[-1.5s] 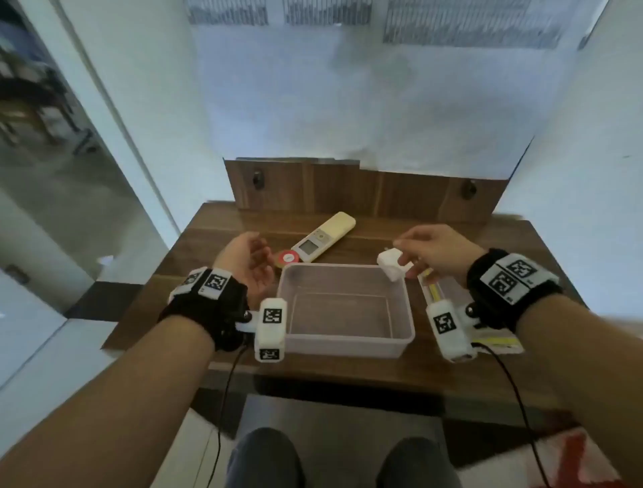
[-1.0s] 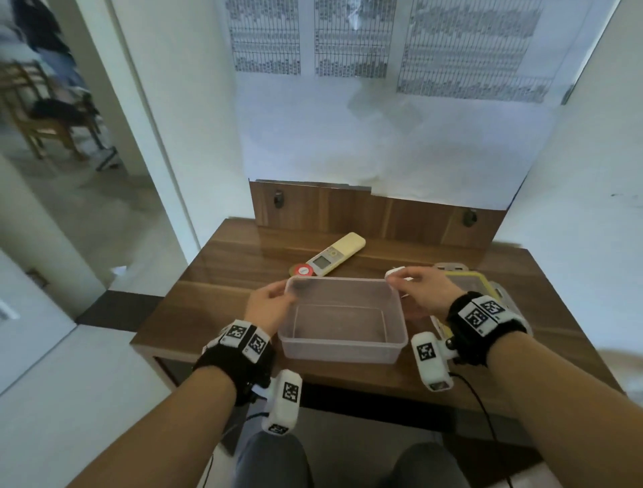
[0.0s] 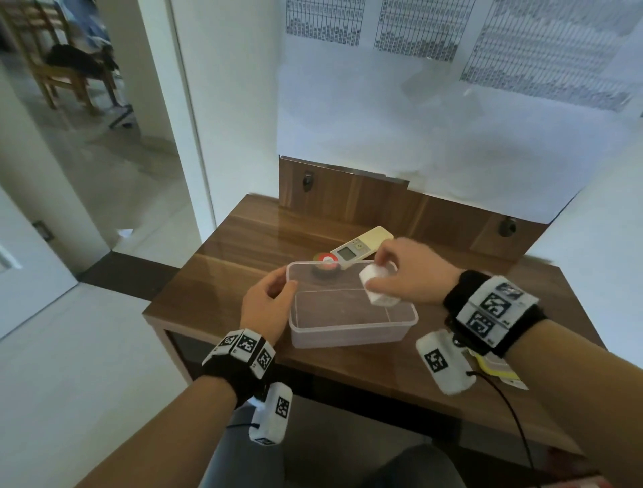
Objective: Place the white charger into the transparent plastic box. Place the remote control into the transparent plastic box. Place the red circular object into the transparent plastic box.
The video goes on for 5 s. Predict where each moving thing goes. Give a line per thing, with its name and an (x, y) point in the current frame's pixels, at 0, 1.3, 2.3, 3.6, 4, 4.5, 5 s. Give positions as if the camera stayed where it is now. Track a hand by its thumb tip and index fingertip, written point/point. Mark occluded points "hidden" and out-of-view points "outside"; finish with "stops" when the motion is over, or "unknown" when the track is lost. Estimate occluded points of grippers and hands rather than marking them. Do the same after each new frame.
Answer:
white charger: (379, 285) (390, 324) stops
cream remote control: (360, 248) (358, 249) (356, 263) (355, 292) stops
red circular object: (327, 262) (327, 262) (327, 262) (327, 262) (331, 261) (331, 254) (326, 314)
right hand: (365, 281)/(375, 267) (377, 249)/(355, 230) (369, 278)/(349, 251) (339, 232)/(334, 221) (307, 261)/(324, 256) (323, 268)/(310, 246) (321, 333)/(319, 306)

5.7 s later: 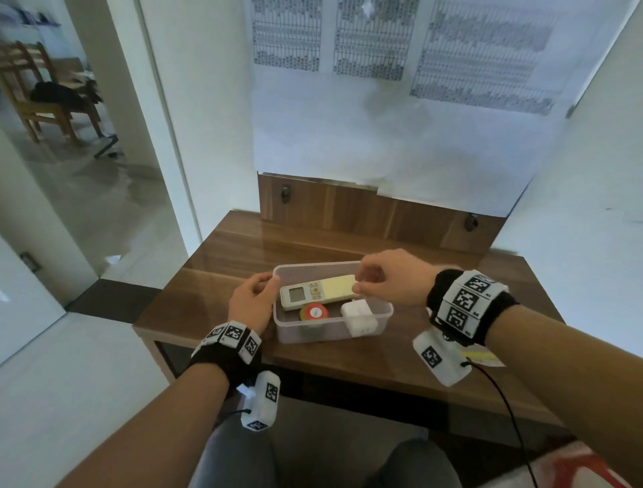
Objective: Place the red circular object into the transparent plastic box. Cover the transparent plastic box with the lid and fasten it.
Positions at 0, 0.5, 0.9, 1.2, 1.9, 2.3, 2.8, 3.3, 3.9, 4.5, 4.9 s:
clear lid with yellow rim: (482, 337) (482, 337) (502, 347) (517, 289) (361, 264) (362, 279) (361, 278) (362, 284) (361, 283) (363, 284) (366, 284)
transparent plastic box: (332, 301) (354, 298) (357, 299) (359, 303) stops
left hand: (277, 274)/(278, 274) (303, 264)/(299, 267) (311, 264)/(304, 273) (308, 263)/(309, 267) (297, 244)/(300, 243) (312, 262)/(305, 262) (308, 260)/(303, 259) (310, 271)/(302, 261) (313, 272)/(315, 277) (319, 269)/(311, 266) (355, 331)/(327, 257)
right hand: (352, 288)/(356, 284) (471, 393)/(466, 342) (493, 409)/(484, 388) (537, 288)/(535, 282) (409, 251)/(401, 261) (405, 268)/(414, 269) (402, 268)/(405, 270) (407, 274)/(407, 273) (409, 275)/(403, 288) (409, 277)/(407, 271) (401, 278)/(388, 262)

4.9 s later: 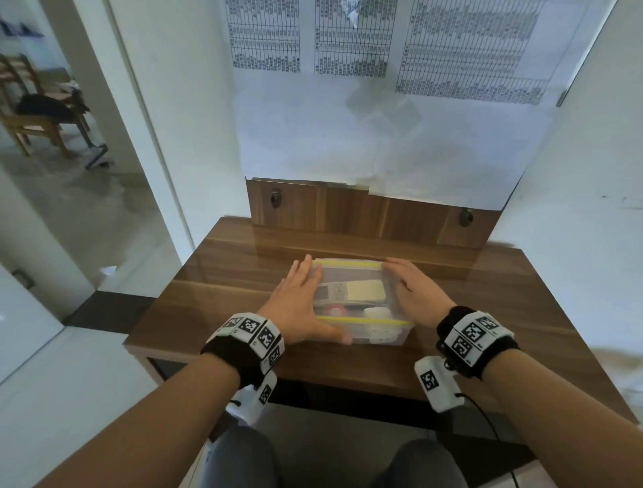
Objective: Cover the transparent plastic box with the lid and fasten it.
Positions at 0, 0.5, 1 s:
cream remote control: (348, 292) (355, 287) (364, 275)
clear lid with yellow rim: (357, 291) (355, 287) (367, 272)
transparent plastic box: (357, 307) (356, 301) (367, 287)
left hand: (350, 338)/(319, 262) (353, 324)/(324, 256) (364, 312)/(332, 246)
right hand: (395, 280)/(382, 264) (374, 267)/(373, 260) (374, 285)/(376, 264)

